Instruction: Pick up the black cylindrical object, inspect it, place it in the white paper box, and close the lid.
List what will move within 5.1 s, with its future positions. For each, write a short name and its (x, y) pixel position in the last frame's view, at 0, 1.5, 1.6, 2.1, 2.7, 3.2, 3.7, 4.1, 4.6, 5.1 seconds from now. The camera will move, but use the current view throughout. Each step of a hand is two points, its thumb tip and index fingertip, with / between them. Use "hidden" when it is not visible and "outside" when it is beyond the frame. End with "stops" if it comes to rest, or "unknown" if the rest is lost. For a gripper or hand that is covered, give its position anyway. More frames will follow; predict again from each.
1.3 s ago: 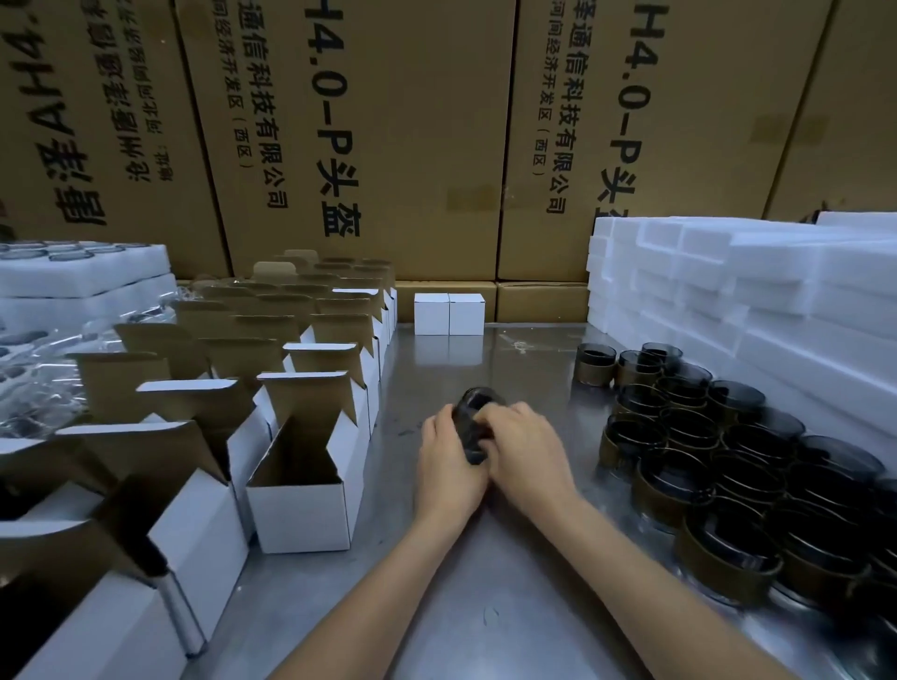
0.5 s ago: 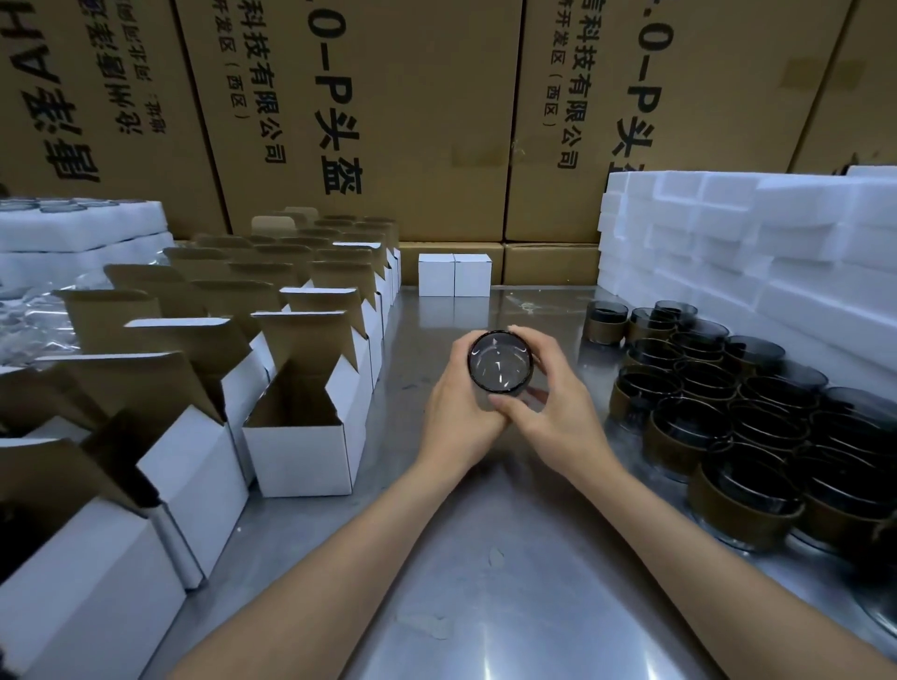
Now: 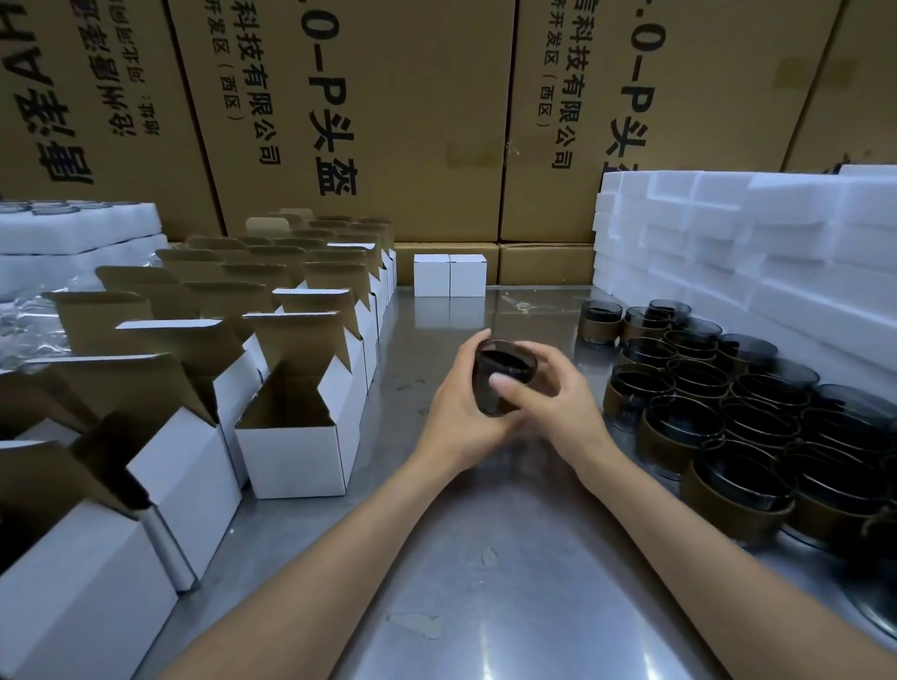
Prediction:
dark glass cup with brown sleeve: (502, 376) (538, 373) (529, 371) (524, 355) (516, 348) (517, 374) (506, 416) (507, 416) (524, 392) (525, 402)
small white paper box: (300, 422) (300, 422) (300, 422) (300, 422) (300, 422) (300, 422) (300, 422) (304, 426) (452, 391) (459, 406)
left hand: (531, 414)/(495, 336) (550, 408)/(513, 319) (543, 403)/(515, 331) (544, 404)/(490, 310) (530, 388)/(482, 315) (500, 407)/(505, 354) (452, 420)/(465, 349) (375, 397)/(393, 341) (540, 406)/(573, 355) (430, 352)/(420, 335)
right hand: (493, 381)/(506, 349) (517, 351)/(513, 355) (517, 344)/(500, 355) (505, 357)/(522, 352) (527, 343)/(498, 346) (487, 389)/(510, 361) (477, 432)/(508, 378) (475, 429)/(506, 380) (517, 405)/(523, 368) (489, 362)/(487, 360)

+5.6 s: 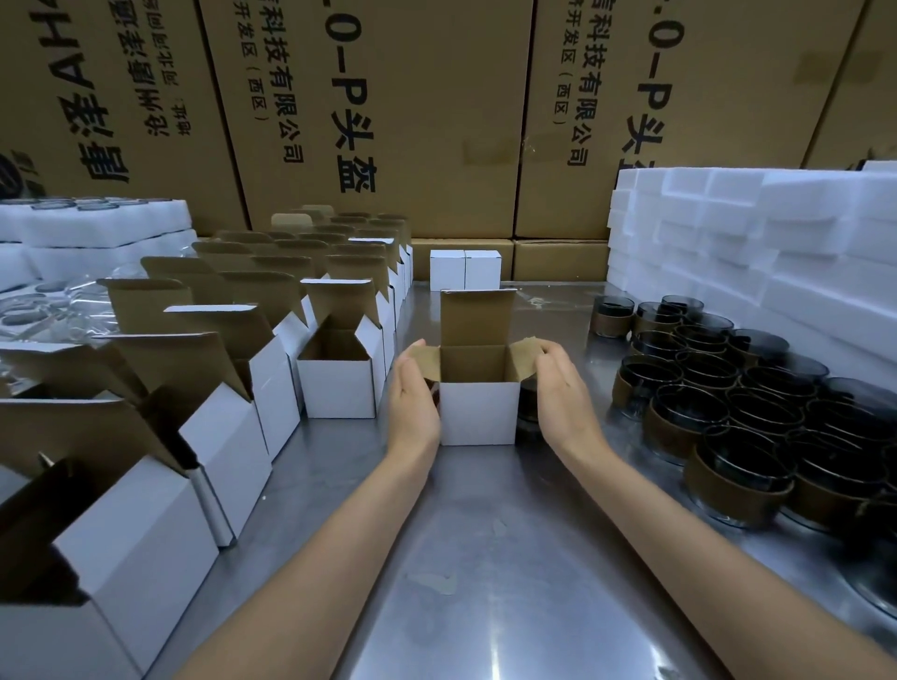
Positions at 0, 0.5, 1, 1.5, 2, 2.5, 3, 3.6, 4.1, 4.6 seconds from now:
dark glass cup with brown sleeve: (528, 404) (528, 404) (582, 292) (492, 347) (493, 375) (493, 375) (516, 385) hidden hidden hidden
small white paper box: (478, 386) (482, 381) (483, 381) (497, 391) (496, 387) (503, 384) (507, 399) (509, 409) (508, 409) (502, 405)
left hand: (406, 355)/(429, 335) (484, 355)/(434, 325) (513, 392)/(441, 329) (522, 403)/(464, 334) (526, 401)/(462, 328) (520, 392)/(473, 317) (479, 355)/(497, 337) (465, 364)/(502, 363) (511, 371)/(508, 358) (491, 376)/(512, 355)
right hand: (543, 352)/(519, 341) (541, 368)/(549, 326) (559, 305)/(598, 264) (492, 370)/(493, 360) (512, 349)/(498, 319) (546, 316)/(522, 291) (521, 349)/(524, 318) (544, 358)/(509, 355) (529, 344)/(503, 360) (515, 371)/(495, 357)

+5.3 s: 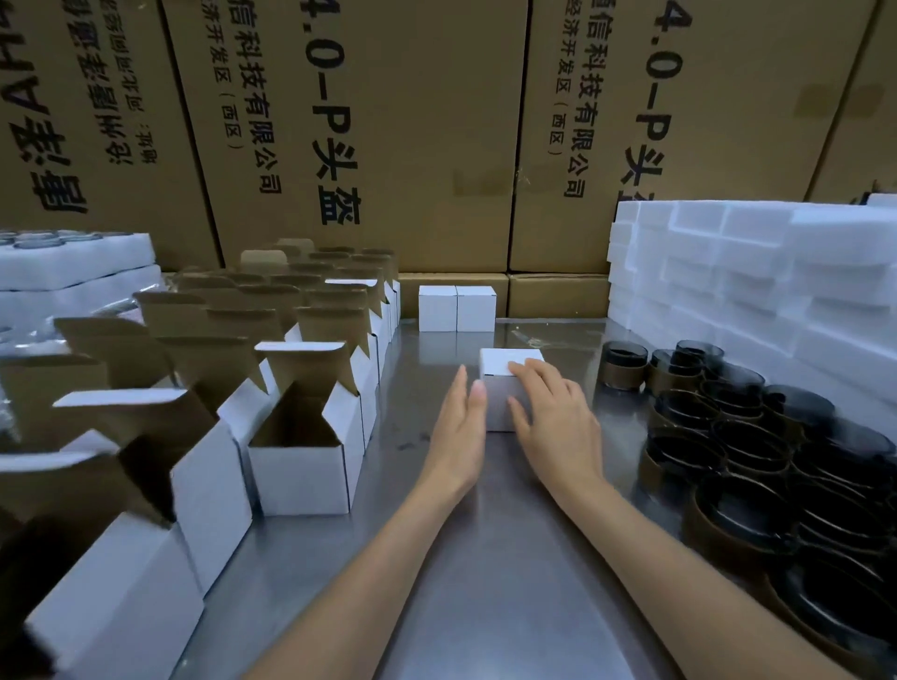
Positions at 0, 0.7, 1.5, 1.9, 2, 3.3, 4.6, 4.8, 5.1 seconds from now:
small white paper box: (509, 388) (523, 315) (523, 310) (524, 310) (525, 310) (521, 311) (509, 308) stops
left hand: (479, 381)/(464, 361) (492, 361)/(486, 350) (496, 361)/(490, 351) (497, 361)/(491, 351) (499, 361)/(493, 351) (499, 360)/(491, 353) (499, 361)/(489, 357) (493, 362)/(487, 357) (492, 393)/(499, 387)
right hand: (514, 396)/(515, 360) (534, 332)/(530, 298) (514, 322)/(523, 288) (517, 323)/(534, 292) (523, 321)/(553, 294) (523, 311)/(537, 295) (514, 331)/(519, 321) (530, 340)/(529, 332) (584, 366)/(600, 344)

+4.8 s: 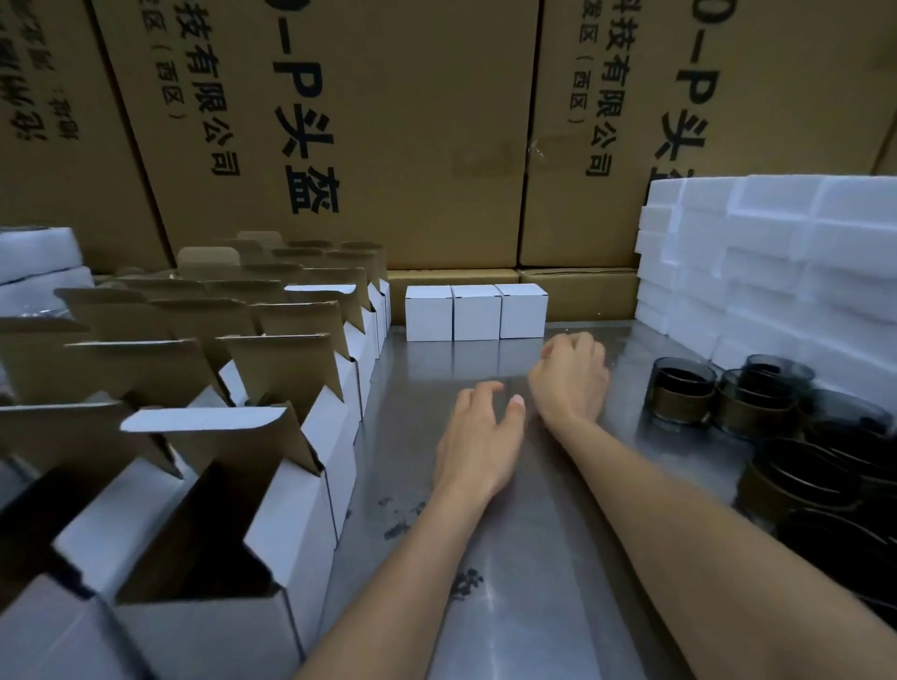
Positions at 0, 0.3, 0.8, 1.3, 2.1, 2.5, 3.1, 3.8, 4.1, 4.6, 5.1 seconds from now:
dark glass cup with brown sleeve: (681, 391) (684, 391) (547, 445) (554, 569) (552, 586) (577, 656) (589, 612) (574, 576) (608, 590) (631, 585) (591, 558)
left hand: (514, 393)/(503, 383) (516, 438)/(524, 428) (501, 522)/(483, 469) (560, 622)/(487, 483) (560, 626)/(519, 507) outside/(542, 519) (549, 567)/(558, 577) (619, 646)/(531, 476) (620, 649)/(563, 508) (640, 677)/(539, 474) (610, 634)/(538, 503)
right hand: (556, 356)/(553, 345) (631, 392)/(650, 363) (538, 466)/(521, 429) (554, 625)/(534, 566) (524, 657)/(571, 511) (605, 678)/(577, 518) (614, 606)/(586, 561) (592, 570)/(570, 522) (575, 612)/(621, 518) (609, 634)/(625, 512) (630, 547)/(564, 532)

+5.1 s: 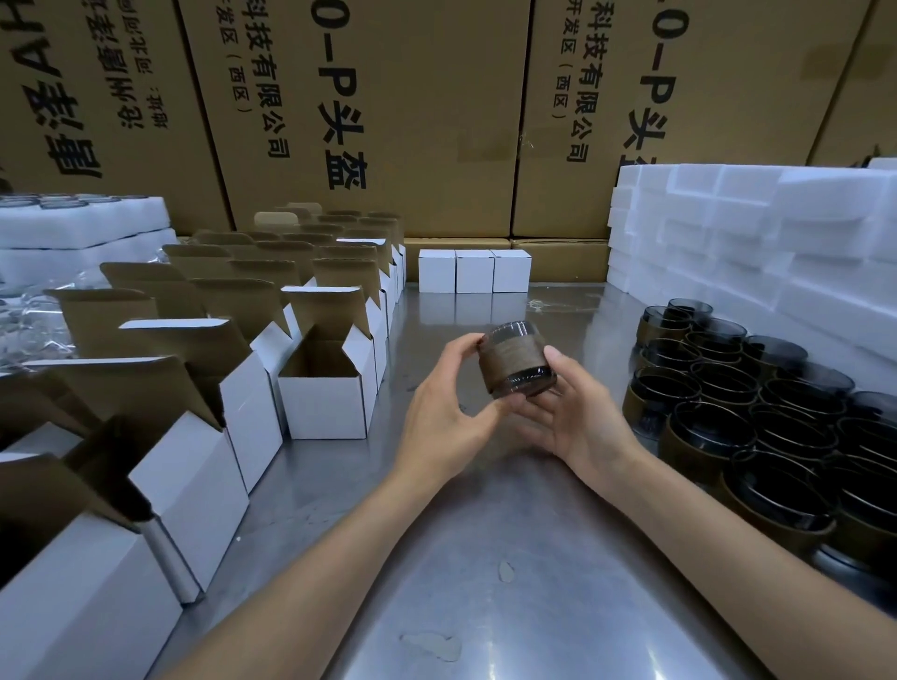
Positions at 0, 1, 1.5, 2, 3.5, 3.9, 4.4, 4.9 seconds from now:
dark glass cup with brown sleeve: (514, 360) (509, 372) (517, 366) (534, 389) (546, 410) (546, 410) (546, 410) (558, 394)
small white paper box: (327, 374) (327, 374) (327, 374) (327, 374) (462, 382) (480, 382) (490, 386) (478, 385)
left hand: (522, 396)/(490, 337) (518, 408)/(482, 335) (511, 400)/(497, 337) (505, 382)/(492, 325) (471, 341)/(408, 316) (422, 336)/(431, 330) (466, 345)/(435, 327) (505, 400)/(441, 351)
right hand: (534, 356)/(507, 363) (519, 380)/(523, 357) (543, 346)/(512, 352) (512, 384)/(537, 353) (495, 398)/(486, 337) (518, 376)/(519, 355) (569, 369)/(562, 353) (554, 378)/(554, 388)

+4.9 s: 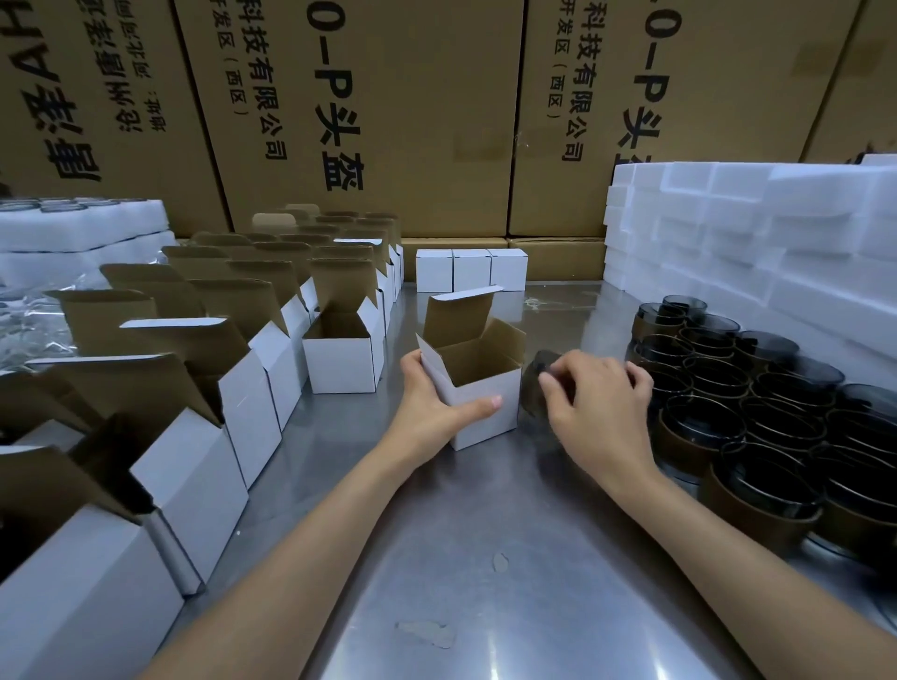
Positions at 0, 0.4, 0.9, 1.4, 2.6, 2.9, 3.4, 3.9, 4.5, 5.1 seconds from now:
dark glass cup with brown sleeve: (548, 387) (498, 346) (501, 357) (504, 380) (504, 380) (504, 380) hidden hidden hidden hidden
small white paper box: (474, 381) (487, 393) (501, 395) (505, 392) (508, 397) (511, 401) (513, 404) (513, 406) (507, 376) (526, 290)
left hand: (500, 396)/(437, 349) (509, 413)/(478, 353) (516, 414)/(497, 361) (519, 405)/(459, 318) (481, 366)/(485, 326) (476, 364)/(486, 356) (505, 375)/(501, 359) (506, 383)/(508, 362) (495, 412)/(496, 349) (493, 338)/(493, 317)
right hand: (547, 373)/(548, 383) (502, 366)/(502, 370) (510, 372)/(508, 376) (523, 359)/(501, 337) (520, 376)/(503, 358) (531, 375)/(510, 364) (522, 365)/(513, 351) (525, 378)/(515, 356) (531, 381)/(521, 370) (517, 293)/(529, 278)

